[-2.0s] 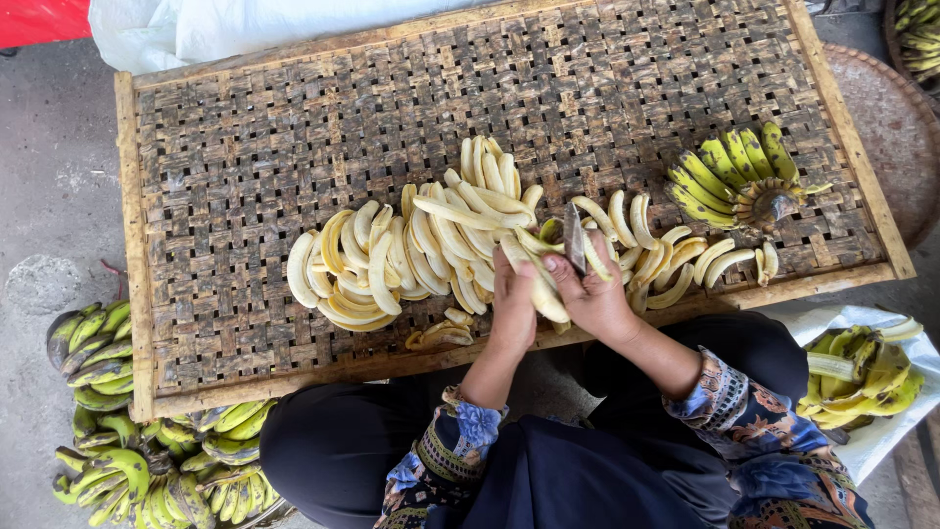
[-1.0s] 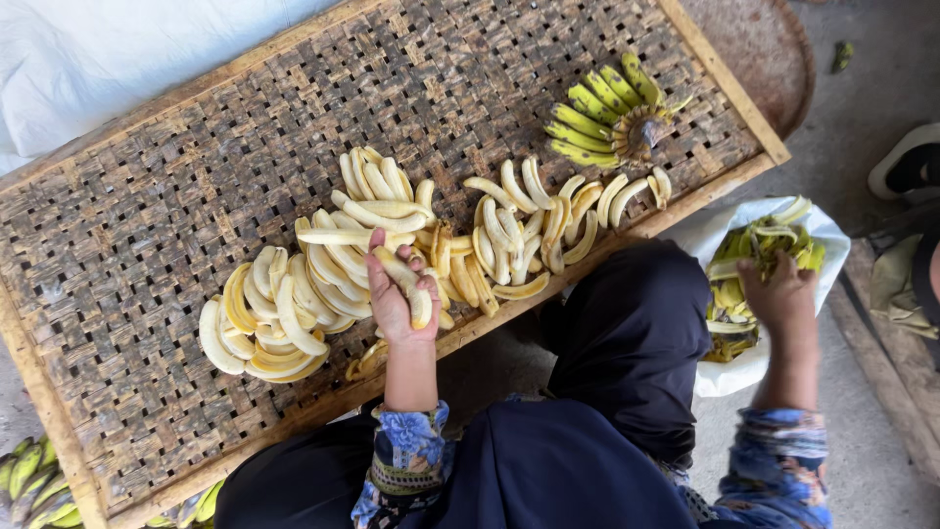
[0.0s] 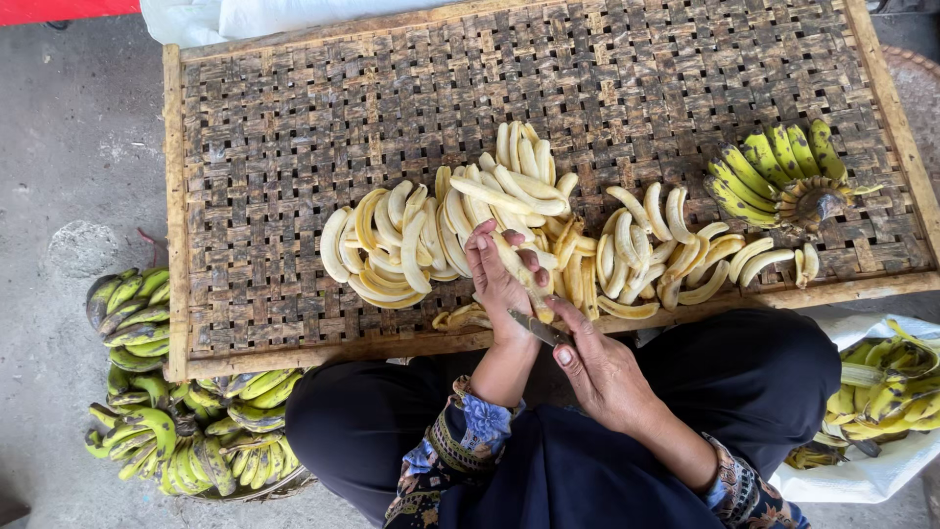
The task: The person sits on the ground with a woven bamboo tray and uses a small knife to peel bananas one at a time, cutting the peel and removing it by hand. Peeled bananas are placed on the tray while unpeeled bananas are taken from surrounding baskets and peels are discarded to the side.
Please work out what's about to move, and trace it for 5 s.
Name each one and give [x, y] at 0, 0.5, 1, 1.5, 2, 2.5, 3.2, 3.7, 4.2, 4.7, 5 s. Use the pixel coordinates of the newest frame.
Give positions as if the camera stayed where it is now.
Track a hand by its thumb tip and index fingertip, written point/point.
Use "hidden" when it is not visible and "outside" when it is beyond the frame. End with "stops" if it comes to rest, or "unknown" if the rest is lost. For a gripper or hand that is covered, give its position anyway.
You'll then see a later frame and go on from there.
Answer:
small knife: [540, 329] [538, 319] [539, 305] [547, 271] [630, 158] [751, 135] [820, 96] [877, 64] [706, 127] outside outside
peeled banana: [521, 273] [536, 279] [554, 293] [570, 309] [513, 283] [397, 196] [419, 170] stops
bunch of green bananas: [773, 176] [773, 176] [773, 176] [773, 176] [773, 176] [775, 175] [773, 176] [803, 134] [714, 157] [724, 167] [724, 167]
banana bunch crown stem: [812, 203] [812, 203] [812, 203] [812, 203] [812, 203] [842, 192] [818, 211] [869, 109] [716, 196] outside outside
left hand: [480, 240]/[490, 227] [501, 240]/[518, 234] [522, 248]/[543, 245] [553, 256]/[572, 254] [507, 213]/[525, 206] [409, 194]/[383, 176] [414, 195]/[410, 185] [403, 200]/[403, 192] [403, 204]/[403, 196] [397, 207]/[395, 200] [414, 201]/[415, 193]
right hand: [559, 349]/[558, 298] [567, 339]/[572, 294] [572, 327]/[574, 282] [585, 296]/[585, 260] [670, 194]/[658, 159] [741, 148]/[775, 122] [818, 174]/[831, 216] [842, 112]/[900, 84] [683, 183]/[709, 149] outside outside

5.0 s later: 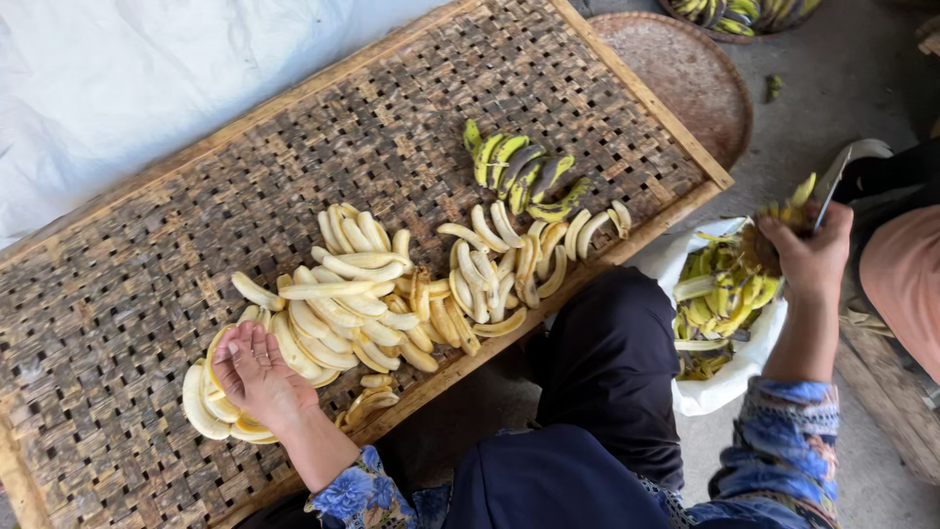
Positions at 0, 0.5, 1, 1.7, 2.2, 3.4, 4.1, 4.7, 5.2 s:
small knife: [831, 191] [736, 315] [750, 351] [846, 388] [863, 286] [419, 349] [403, 311] [438, 281] [502, 232]
banana bunch crown stem: [775, 235] [713, 332] [718, 358] [718, 358] hidden hidden hidden hidden hidden
white sack of peels: [717, 312] [717, 312] [717, 312] [739, 304] [722, 307] stops
small banana: hidden hidden hidden hidden [563, 207] [413, 311] [408, 304] [424, 308] [335, 332]
banana peel: hidden hidden hidden hidden hidden hidden hidden [437, 283] [491, 219]
left hand: [230, 345]/[228, 336] [264, 335]/[261, 329] [267, 337]/[263, 330] [277, 335]/[275, 328] [276, 336]/[276, 325] [396, 302]/[400, 283] [414, 317]/[380, 299] [416, 317]/[391, 308] [309, 350]/[283, 331]
right hand: [759, 217]/[802, 203] [697, 320]/[728, 314] [738, 330]/[775, 338] [806, 350]/[814, 352] [818, 298]/[890, 302] [442, 393]/[398, 332] [422, 325]/[409, 288] [444, 274]/[438, 286] [520, 227]/[496, 235]

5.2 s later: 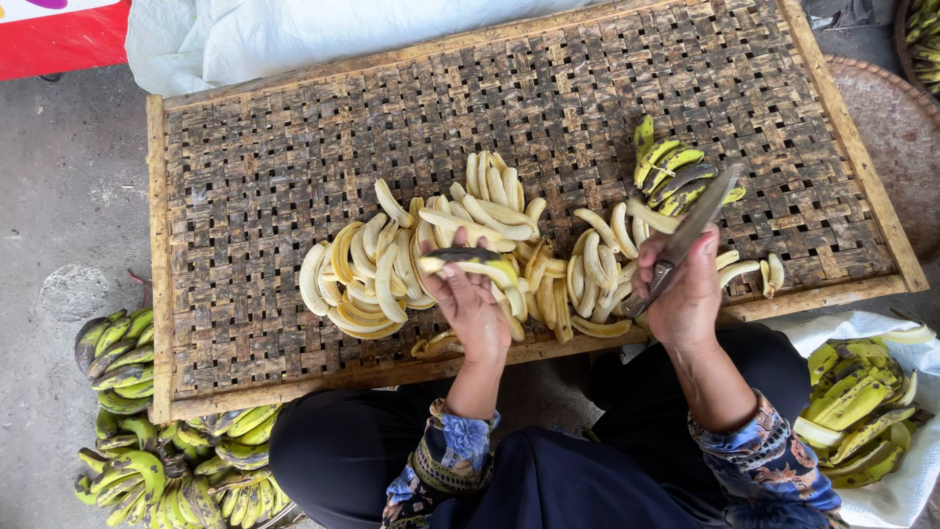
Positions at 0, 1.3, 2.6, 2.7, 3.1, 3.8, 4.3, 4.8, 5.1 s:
small knife: [684, 235] [625, 251] [878, 357] [905, 368] [517, 361] [514, 360] [506, 332] [509, 304] [521, 289]
small banana: [470, 264] [571, 297] [517, 298] [512, 299] [488, 302] [496, 312] [524, 331] [536, 341] [538, 339]
banana peel: [652, 220] [579, 316] [861, 420] stops
left hand: [450, 269]/[430, 244] [581, 290]/[559, 249] [478, 262]/[494, 250] [473, 265]/[485, 252] [441, 274]/[458, 258] [455, 279]/[472, 267] [489, 278]/[511, 279] [522, 289]/[530, 290] [525, 283]/[539, 279]
right hand: [712, 237]/[672, 236] [589, 273]/[591, 262] outside [915, 389]/[887, 364] [529, 380]/[523, 333] [528, 377]/[525, 330] [537, 354]/[536, 317] [547, 333]/[545, 297] [552, 319]/[550, 285]

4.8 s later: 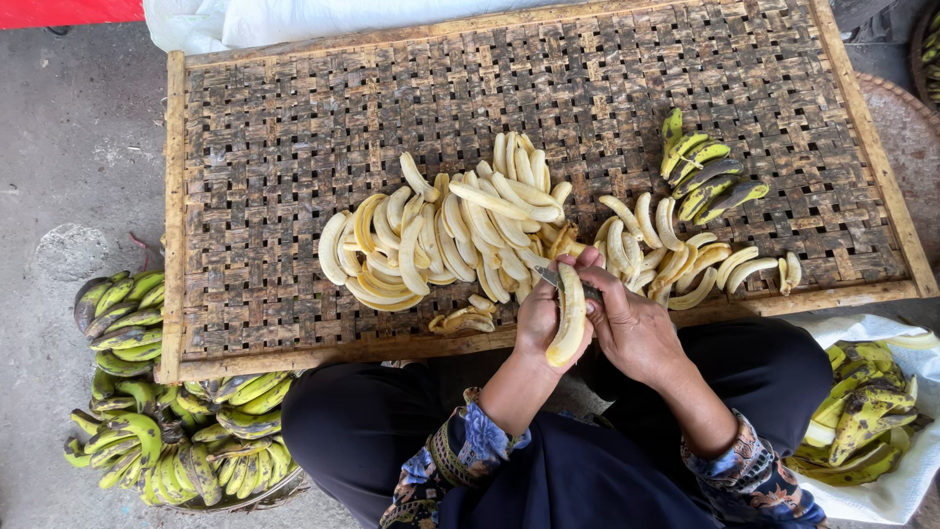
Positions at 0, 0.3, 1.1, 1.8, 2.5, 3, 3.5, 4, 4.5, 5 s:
small knife: [548, 275] [560, 261] [774, 213] [694, 204] [566, 246] [574, 233] [667, 223] [609, 262] [604, 257] [624, 236]
small banana: [570, 314] [572, 313] [407, 207] [434, 222] stops
small banana: [733, 198] [733, 198] [733, 198] [652, 237] [565, 245] [570, 253] [518, 245] [558, 257] [557, 272] [566, 280]
banana peel: hidden hidden hidden hidden hidden hidden [615, 211] [610, 224] [606, 237] [603, 250]
left hand: [558, 263]/[568, 263] [562, 257]/[578, 253] [433, 192]/[397, 175] [594, 247]/[598, 222] [573, 261]/[562, 218] [581, 258]/[571, 226] [535, 248]/[501, 250] [543, 249]/[552, 235] [538, 261]/[550, 246] [550, 255]/[548, 239]
right hand: [584, 306]/[585, 269] [589, 293]/[590, 259] [765, 169]/[780, 184] [678, 234]/[661, 204] [584, 262]/[585, 217] [593, 253]/[584, 230] [691, 205]/[669, 222] [577, 273]/[605, 228] [583, 263]/[600, 242] [594, 251]/[603, 238]

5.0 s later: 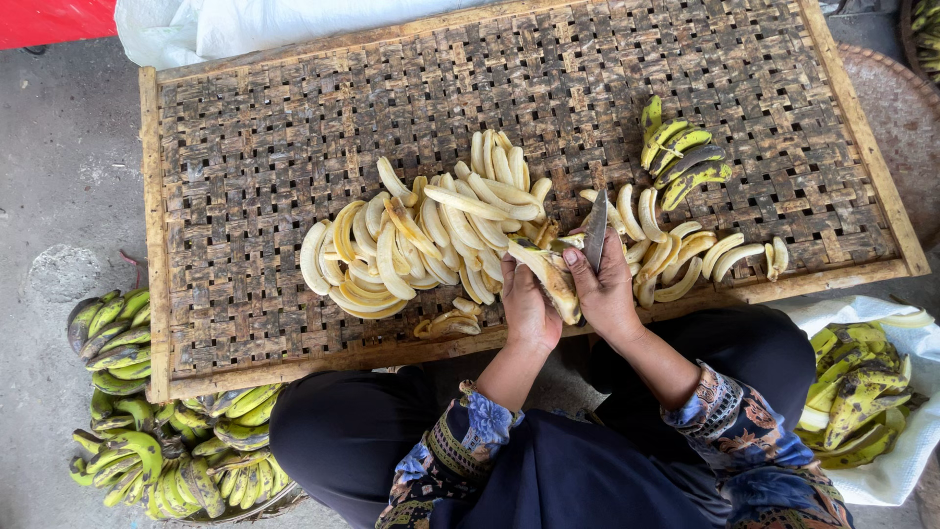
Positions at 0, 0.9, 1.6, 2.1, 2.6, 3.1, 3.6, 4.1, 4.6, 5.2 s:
small knife: [596, 235] [618, 225] [904, 214] [754, 263] [625, 306] [511, 343] [511, 330] [500, 331] [498, 310] [487, 277]
small banana: [546, 279] [564, 281] [534, 276] [523, 269] [521, 279] [485, 286] [492, 284] [513, 299] [519, 313] [513, 311]
banana peel: [576, 250] [588, 277] [767, 238] [869, 363] hidden hidden hidden hidden hidden hidden
left hand: [526, 257]/[524, 240] [555, 272]/[551, 223] [515, 241]/[538, 216] [501, 230]/[521, 218] [487, 241]/[502, 229] [436, 255]/[453, 240] [446, 255]/[461, 241] [482, 247]/[501, 241] [488, 257]/[511, 257] [496, 257]/[502, 260]
right hand: [567, 252]/[576, 237] [590, 243]/[593, 225] [829, 223]/[851, 220] [820, 367]/[883, 361] [879, 351]/[928, 327] [523, 360]/[519, 314] [527, 345]/[528, 307] [524, 348]/[530, 312] [535, 327]/[534, 292] [523, 293]/[522, 266]

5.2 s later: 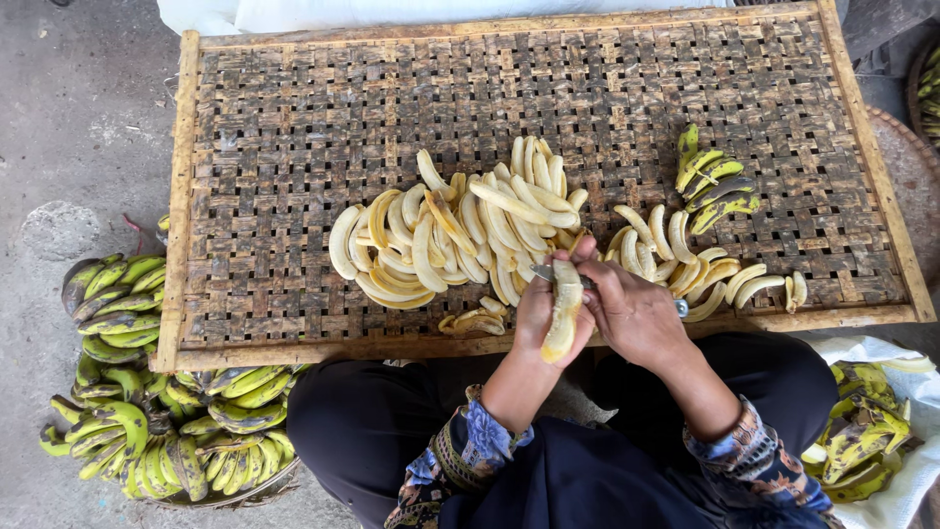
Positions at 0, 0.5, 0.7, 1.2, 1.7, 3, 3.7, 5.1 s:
small knife: [546, 273] [623, 176] [684, 135] [698, 133] [682, 245] [684, 254] [659, 264] hidden
bunch of green bananas: [712, 181] [712, 181] [717, 166] [712, 162] [726, 182] stops
small banana: [566, 310] [519, 261] [468, 228] [451, 222] [451, 222] hidden hidden hidden
small banana: hidden hidden hidden hidden [613, 241] [520, 242] [595, 281] [575, 272]
banana peel: hidden hidden hidden hidden hidden [631, 233] [630, 269] [881, 385]
left hand: [552, 256]/[562, 258] [503, 217]/[518, 215] [434, 191]/[442, 184] [395, 209]/[401, 194] [605, 247]/[590, 212] [511, 253]/[481, 224] [570, 263]/[592, 254] [556, 233]/[570, 218]
right hand: [580, 293]/[585, 265] [650, 206]/[636, 165] [669, 169]/[707, 133] [702, 167]/[727, 136] [658, 246]/[658, 233] [711, 237]/[678, 255] [623, 266]/[629, 259] [839, 371]/[884, 377]

